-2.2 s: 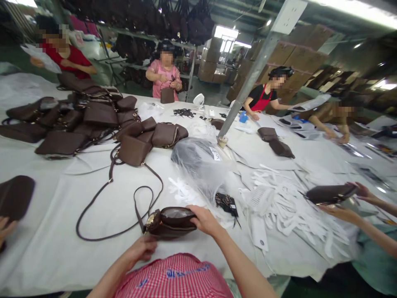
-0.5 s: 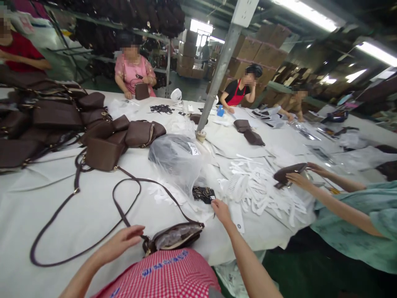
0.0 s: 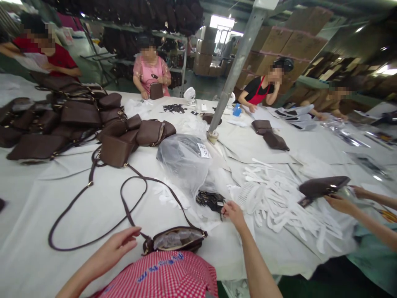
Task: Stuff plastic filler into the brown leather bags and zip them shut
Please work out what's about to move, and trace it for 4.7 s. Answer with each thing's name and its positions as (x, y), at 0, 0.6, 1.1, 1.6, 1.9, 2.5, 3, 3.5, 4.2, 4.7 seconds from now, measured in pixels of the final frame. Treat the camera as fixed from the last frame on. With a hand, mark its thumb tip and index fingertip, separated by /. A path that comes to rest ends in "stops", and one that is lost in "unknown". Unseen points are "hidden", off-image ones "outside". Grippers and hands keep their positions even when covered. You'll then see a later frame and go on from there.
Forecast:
brown leather bag with strap: (177, 241) (182, 249) (185, 248) (187, 247) (188, 247) (189, 244) (180, 248) (179, 249) (185, 247) (186, 247)
black hang tag: (220, 206) hidden hidden (132, 257) (141, 275) hidden hidden hidden hidden hidden
left hand: (138, 244)/(142, 230) (169, 257)/(171, 267) (155, 249)/(154, 261) (134, 235)/(143, 230) (135, 274)/(138, 272) (153, 270)/(152, 255) (139, 263)/(148, 247) (136, 240)/(134, 243) (142, 264)/(144, 254) (143, 261)/(145, 250)
right hand: (224, 204)/(225, 209) (197, 261)/(202, 273) (160, 255)/(169, 255) (161, 220)/(161, 215) (164, 220)/(163, 210) (152, 238)/(152, 243) (155, 241)/(154, 247) (155, 243)/(155, 248) (151, 243)/(151, 247) (149, 244)/(148, 248)

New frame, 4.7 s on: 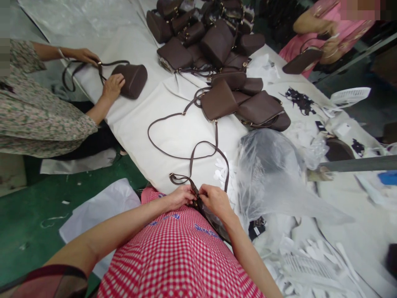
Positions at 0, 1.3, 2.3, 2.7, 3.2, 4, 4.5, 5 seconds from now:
brown leather bag with strap: (212, 219) (204, 209) (207, 206) (207, 207) (212, 210) (214, 211) (213, 206) (201, 198)
black hang tag: hidden hidden hidden hidden hidden (202, 187) (203, 173) (186, 175)
left hand: (195, 201)/(198, 195) (190, 184)/(195, 182) (192, 184)/(190, 184) (194, 184)/(191, 184) (193, 181)/(191, 182) (193, 181)/(198, 178) (190, 176)/(194, 174) (185, 175)/(187, 175)
right hand: (203, 195)/(200, 196) (193, 187)/(191, 190) (197, 183)/(196, 187) (196, 184)/(195, 187) (199, 183)/(197, 185) (209, 191)/(209, 193) (203, 172)/(200, 176) (192, 174)/(190, 175)

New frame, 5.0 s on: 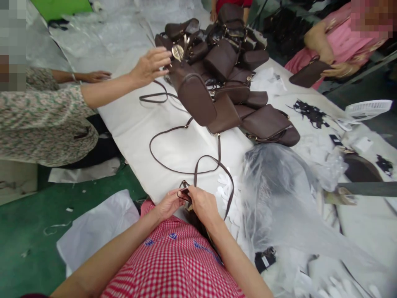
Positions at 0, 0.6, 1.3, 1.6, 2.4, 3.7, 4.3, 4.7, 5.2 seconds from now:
brown leather bag with strap: (200, 223) (215, 239) (212, 231) (213, 234) (223, 262) (230, 255) (221, 240) (223, 241) (212, 233)
black hang tag: (185, 195) (165, 200) (180, 201) (189, 202) (196, 224) hidden hidden hidden (204, 205)
left hand: (184, 195)/(187, 194) (160, 202)/(166, 195) (205, 198)/(198, 203) (214, 189)/(213, 193) (219, 213)/(229, 213) (243, 237)/(240, 235) (213, 156)/(208, 158) (270, 246)/(253, 228) (229, 179)/(223, 183)
right hand: (191, 194)/(189, 195) (199, 218)/(203, 201) (207, 233)/(211, 216) (208, 232)/(210, 216) (243, 202)/(241, 181) outside (243, 276)/(242, 260) (255, 240)/(252, 242) (274, 255)/(265, 233)

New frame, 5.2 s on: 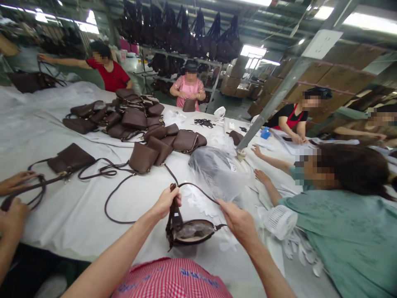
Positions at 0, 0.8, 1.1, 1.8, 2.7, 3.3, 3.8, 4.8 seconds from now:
brown leather bag with strap: (192, 232) (189, 226) (190, 226) (192, 222) (199, 228) (197, 221) (194, 217) (183, 226)
black hang tag: (177, 219) hidden hidden hidden hidden hidden hidden (167, 211)
left hand: (180, 188)/(179, 194) (183, 182)/(175, 187) (200, 216)/(200, 201) (201, 218)/(205, 209) (197, 214)/(188, 216) (191, 206)/(182, 212) (192, 200)/(182, 203) (193, 209)/(193, 217)
right hand: (223, 209)/(216, 202) (207, 218)/(208, 222) (204, 208)/(205, 210) (203, 218)/(200, 193) (230, 204)/(228, 208) (224, 228)/(220, 228) (225, 215)/(220, 219) (188, 211)/(190, 215)

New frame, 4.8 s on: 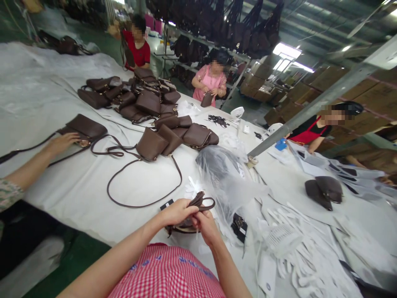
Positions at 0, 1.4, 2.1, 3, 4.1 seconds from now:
brown leather bag with strap: (185, 224) (185, 221) (194, 219) stops
left hand: (198, 210)/(196, 218) (190, 197)/(193, 200) (192, 208)/(197, 201) (192, 201)/(194, 203) (191, 205)/(193, 207)
right hand: (192, 210)/(193, 214) (197, 224)/(195, 204) (198, 201)/(197, 202) (199, 204)/(199, 199) (196, 206)/(198, 207)

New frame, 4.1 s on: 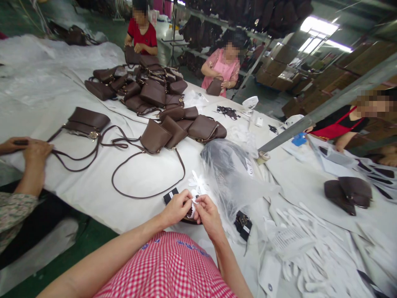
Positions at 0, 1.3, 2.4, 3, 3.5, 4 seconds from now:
brown leather bag with strap: (190, 217) (191, 216) (193, 216) (190, 212) (190, 210) (196, 209)
white paper strip: (194, 206) (194, 201) (194, 206) (193, 199) (195, 189) (203, 191)
left hand: (190, 202)/(192, 203) (190, 203)/(191, 208) (191, 206)/(191, 211) (196, 194)/(193, 205) (196, 198)/(187, 202) (194, 219)/(198, 216)
right hand: (195, 203)/(197, 203) (199, 199)/(198, 200) (199, 202)/(200, 206) (198, 188)/(196, 193) (194, 189)/(200, 174) (203, 194)/(203, 182)

